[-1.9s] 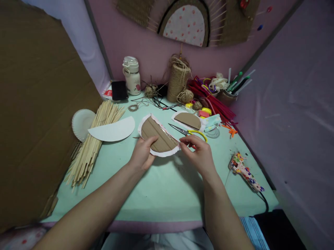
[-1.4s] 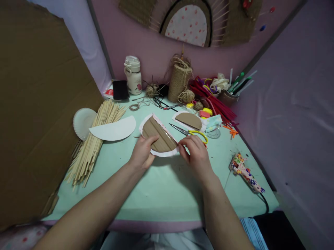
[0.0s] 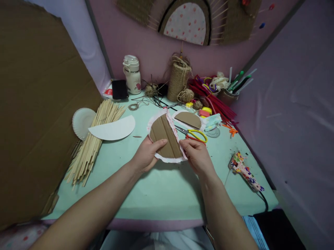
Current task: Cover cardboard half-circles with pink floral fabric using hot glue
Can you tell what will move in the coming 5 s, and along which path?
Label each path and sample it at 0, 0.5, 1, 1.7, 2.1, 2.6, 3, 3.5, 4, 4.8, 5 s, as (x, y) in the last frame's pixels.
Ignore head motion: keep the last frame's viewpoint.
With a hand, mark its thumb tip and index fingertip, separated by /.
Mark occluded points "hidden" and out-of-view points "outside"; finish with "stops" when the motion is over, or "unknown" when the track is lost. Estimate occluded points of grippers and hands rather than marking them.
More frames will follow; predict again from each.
cardboard half-circle with pink floral fabric: (165, 138) (166, 139) (171, 143) (173, 147) (174, 147) (177, 152) (175, 149) (164, 135) (163, 135) (159, 132) (159, 133)
left hand: (170, 139)/(170, 131) (171, 140)/(170, 130) (175, 145)/(175, 136) (178, 150)/(177, 138) (179, 151)/(177, 139) (182, 157)/(180, 144) (178, 151)/(178, 141) (166, 137)/(165, 127) (166, 136)/(163, 127) (163, 133)/(159, 120) (163, 133)/(159, 121)
right hand: (179, 140)/(177, 146) (182, 137)/(177, 146) (182, 136)/(177, 144) (185, 135)/(182, 144) (185, 136)/(182, 145) (190, 133)/(186, 142) (195, 130)/(184, 137) (181, 140)/(180, 148) (185, 135)/(177, 148) (177, 140)/(177, 148) (179, 139)/(177, 148)

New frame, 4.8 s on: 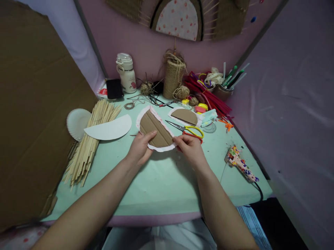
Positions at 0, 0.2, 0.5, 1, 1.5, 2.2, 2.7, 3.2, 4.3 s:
cardboard half-circle with pink floral fabric: (155, 130) (155, 130) (160, 133) (166, 138) (169, 142) (172, 149) (173, 151) (163, 136) (163, 135)
left hand: (159, 130)/(154, 118) (158, 131)/(154, 119) (164, 135)/(162, 123) (170, 140)/(170, 130) (173, 145)/(174, 134) (176, 152)/(176, 139) (178, 155)/(178, 149) (165, 137)/(166, 130) (166, 138)/(166, 127)
right hand: (173, 137)/(173, 144) (175, 135)/(173, 145) (177, 133)/(175, 140) (183, 130)/(173, 140) (183, 130)/(175, 140) (179, 134)/(179, 141) (182, 132)/(181, 136) (189, 126)/(173, 134) (176, 136)/(174, 141)

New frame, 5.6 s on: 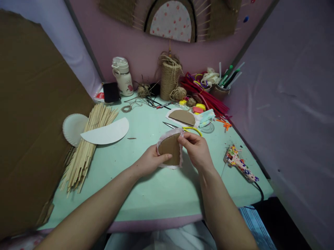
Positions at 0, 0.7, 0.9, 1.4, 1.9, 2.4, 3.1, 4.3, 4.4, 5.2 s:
cardboard half-circle with pink floral fabric: (170, 148) (172, 155) (170, 154) (160, 139) (155, 134) (152, 132) (147, 130) (146, 129) (148, 130) (149, 131)
scissors with red and yellow handles: (184, 129) (184, 129) (184, 129) (184, 129) (184, 129) (184, 129) (183, 131) (200, 157) (198, 156) (196, 156)
left hand: (174, 156)/(175, 148) (176, 161)/(176, 153) (175, 158)/(175, 151) (165, 141)/(165, 134) (159, 136)/(158, 126) (153, 132)/(150, 122) (144, 130)/(142, 120) (146, 132)/(142, 120) (147, 133)/(143, 121) (149, 134)/(145, 122)
right hand: (177, 138)/(179, 140) (184, 132)/(179, 140) (180, 134)/(175, 138) (172, 142)/(172, 149) (172, 141)/(172, 149) (179, 133)/(172, 138) (186, 133)/(183, 131) (203, 165)/(205, 157) (201, 166)/(203, 158) (198, 165)/(201, 159)

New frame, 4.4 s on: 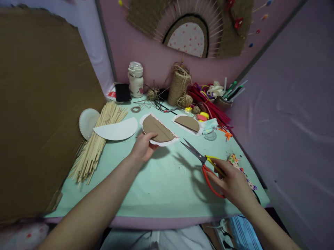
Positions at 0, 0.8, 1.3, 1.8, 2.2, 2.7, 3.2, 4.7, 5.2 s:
cardboard half-circle with pink floral fabric: (158, 131) (160, 132) (160, 132) (160, 132) (158, 131) (161, 132) (162, 133) (167, 140) (168, 141)
scissors with red and yellow handles: (204, 160) (201, 159) (202, 160) (203, 160) (205, 157) (192, 150) (194, 151) (209, 161) (209, 163)
left hand: (158, 133)/(154, 122) (160, 134)/(156, 123) (160, 134)/(156, 123) (160, 134)/(156, 123) (157, 132)/(154, 122) (158, 133)/(158, 122) (160, 134)/(160, 124) (164, 139)/(167, 131) (165, 139)/(168, 131)
right hand: (207, 169)/(208, 162) (204, 167)/(205, 163) (205, 168)/(205, 165) (207, 169)/(207, 166) (209, 165)/(210, 164) (192, 155)/(196, 156) (195, 156)/(198, 156) (211, 170)/(214, 162) (213, 171)/(215, 163)

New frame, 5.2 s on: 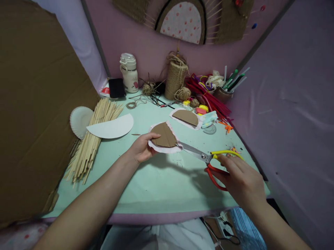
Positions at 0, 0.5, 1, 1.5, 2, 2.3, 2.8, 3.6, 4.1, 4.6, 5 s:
cardboard half-circle with pink floral fabric: (164, 137) (164, 138) (164, 139) (163, 136) (155, 123) (161, 131) (162, 136) (162, 177) (162, 139) (156, 126) (157, 127)
scissors with red and yellow handles: (207, 158) (207, 159) (208, 160) (214, 158) (211, 154) (210, 156) (207, 159) (192, 155) (192, 148) (193, 168) (194, 185)
left hand: (161, 136)/(164, 127) (161, 136)/(165, 128) (161, 137)/(165, 128) (160, 136)/(164, 128) (157, 128)/(154, 116) (158, 133)/(161, 123) (161, 132)/(164, 129) (168, 166)/(177, 160) (169, 147)/(170, 129) (156, 125)/(155, 119) (157, 127)/(156, 124)
right hand: (211, 167)/(213, 157) (211, 166)/(216, 159) (212, 166)/(215, 162) (213, 166)/(221, 164) (209, 161)/(216, 162) (206, 163)/(212, 165) (204, 167)/(209, 167) (182, 167)/(191, 163) (179, 150)/(180, 152) unknown

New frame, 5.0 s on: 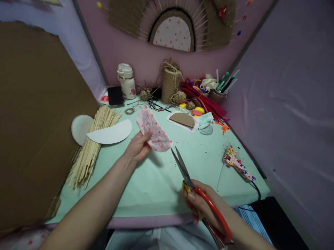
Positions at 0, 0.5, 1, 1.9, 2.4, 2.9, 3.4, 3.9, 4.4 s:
right hand: (186, 193)/(190, 203) (187, 193)/(190, 201) (189, 190)/(196, 203) (190, 189)/(198, 204) (190, 191)/(198, 204) (194, 192)/(196, 205) (194, 191)/(197, 206) stops

